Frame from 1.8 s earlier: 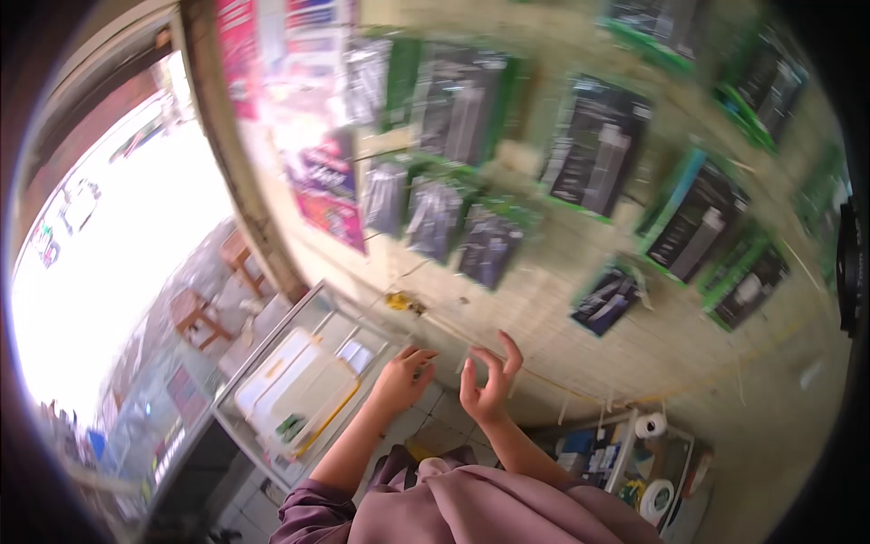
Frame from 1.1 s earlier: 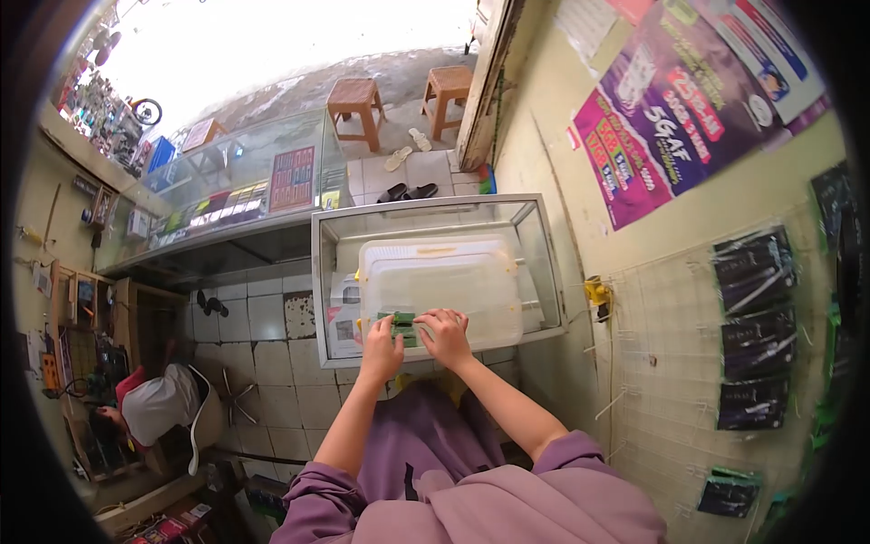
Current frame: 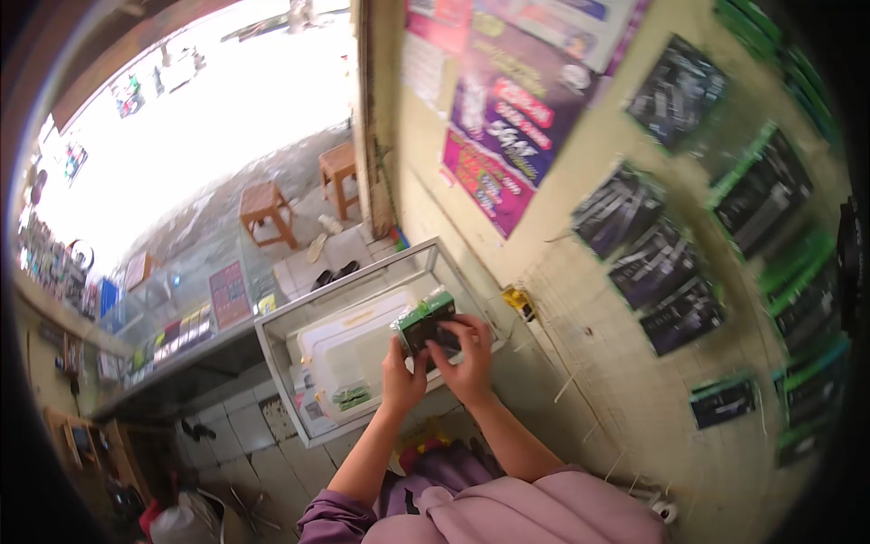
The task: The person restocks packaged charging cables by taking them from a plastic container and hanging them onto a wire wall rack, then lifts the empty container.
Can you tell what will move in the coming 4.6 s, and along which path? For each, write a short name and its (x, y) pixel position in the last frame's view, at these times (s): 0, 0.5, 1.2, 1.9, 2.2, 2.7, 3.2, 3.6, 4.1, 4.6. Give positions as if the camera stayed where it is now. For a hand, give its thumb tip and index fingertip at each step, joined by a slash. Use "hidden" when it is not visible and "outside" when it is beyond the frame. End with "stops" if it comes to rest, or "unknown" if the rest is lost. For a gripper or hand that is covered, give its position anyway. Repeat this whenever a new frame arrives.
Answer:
black and green cable package: (430, 326) (670, 445) (721, 437) (724, 405) stops
black and green cable package: (351, 394) (351, 394) (351, 394) (351, 394) (351, 394) (357, 391) (352, 376) (352, 335) (528, 357) (689, 469)
left hand: (423, 351)/(409, 337) (658, 438)/(667, 407) (723, 436)/(731, 405) (631, 420)/(639, 395) (436, 422)/(428, 408) (350, 399)/(341, 388) (343, 384)/(336, 366) (371, 368)/(348, 346) (505, 373)/(504, 357) (687, 469)/(688, 455)
right hand: (431, 345)/(445, 323) (672, 452)/(682, 438) (737, 447)/(744, 439) (653, 426)/(677, 417) (503, 393)/(524, 372) (356, 387)/(353, 383) (348, 376)/(348, 367) (347, 348)/(360, 345) (559, 368)/(603, 343) (701, 481)/(703, 477)

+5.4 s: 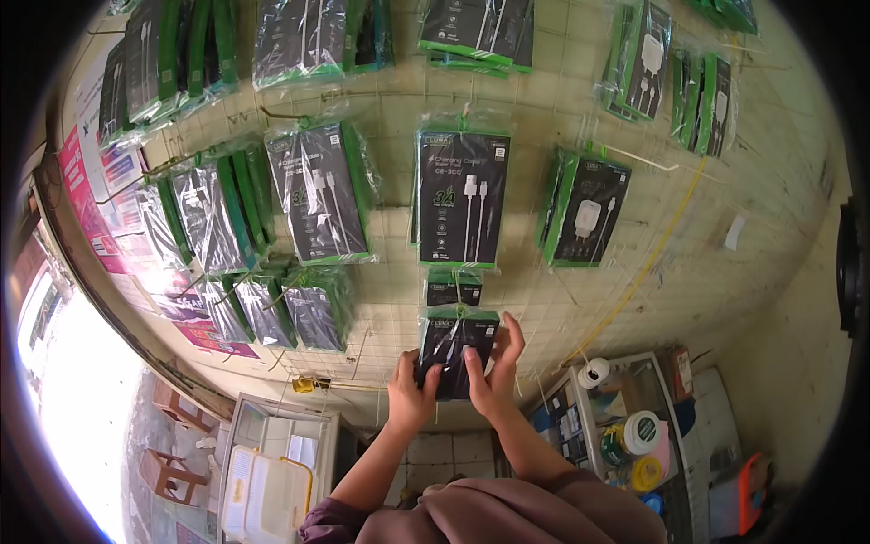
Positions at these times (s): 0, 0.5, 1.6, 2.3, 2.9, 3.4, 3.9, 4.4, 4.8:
black and green cable package: (455, 354) (452, 352) (452, 344) (450, 319) stops
black and green cable package: (285, 540) (285, 540) (285, 540) (285, 540) (285, 540) (285, 540) (275, 530) (234, 499) (251, 442)
left hand: (438, 365)/(420, 354) (439, 365)/(421, 354) (442, 354)/(424, 343) (437, 339)/(417, 329) (291, 487)/(282, 484) outside (281, 541)/(276, 539) (239, 508)/(218, 502) (276, 467)/(245, 440)
right hand: (474, 345)/(491, 321) (472, 326)/(470, 306) (461, 308)/(459, 295) (458, 298)/(475, 280) (314, 455)/(316, 440) (274, 525)/(267, 522) (282, 529)/(276, 528) (236, 495)/(234, 488) (242, 438)/(253, 431)

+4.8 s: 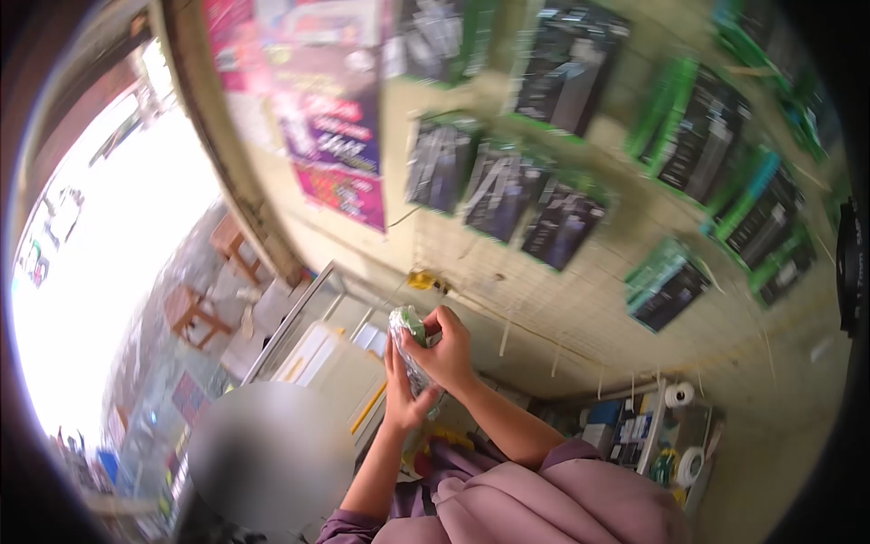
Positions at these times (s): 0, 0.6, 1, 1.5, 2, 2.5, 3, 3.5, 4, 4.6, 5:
black and green cable package: (411, 340) (656, 389) (723, 373) (716, 352) (706, 309) stops
left hand: (433, 380)/(399, 334) (642, 404)/(651, 381) (700, 404)/(705, 357) (698, 382)/(701, 342) (683, 356)/(684, 321) (530, 368)/(532, 356) (483, 329)/(483, 317) (441, 400)/(443, 392) (372, 493)/(373, 489) (300, 459)/(286, 444) (311, 454)/(284, 434)
right hand: (403, 333)/(425, 328) (678, 389)/(689, 354) (743, 372)/(740, 366) (734, 349)/(731, 343) (713, 318)/(728, 318) (613, 378)/(630, 361) (525, 375)/(531, 362) (459, 414)/(463, 411) (424, 488)/(430, 483) (378, 421)/(388, 408) (375, 385)/(378, 367)

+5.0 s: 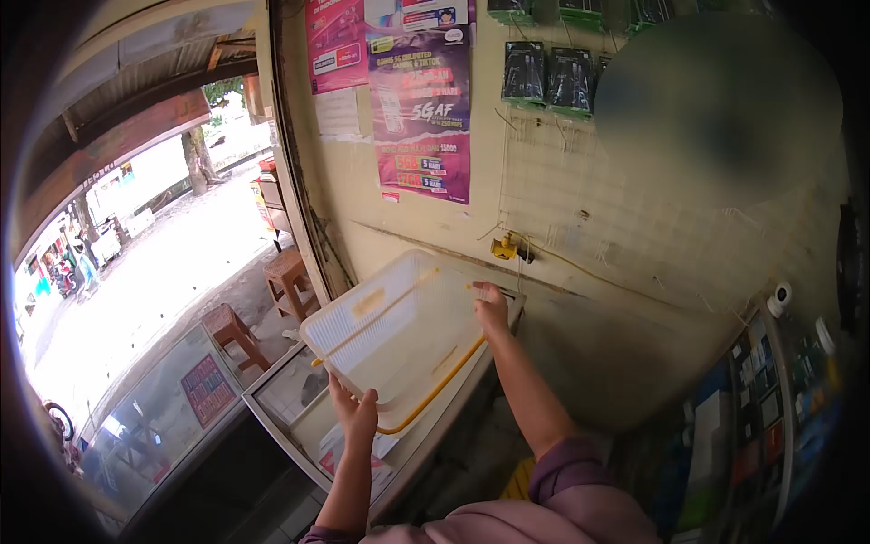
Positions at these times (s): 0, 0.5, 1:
clear plastic container with yellow handles: (398, 337) (518, 409) outside
left hand: (371, 395)/(335, 364) (418, 455)/(416, 397) outside
right hand: (475, 302)/(479, 280) (605, 448)/(632, 422) unknown

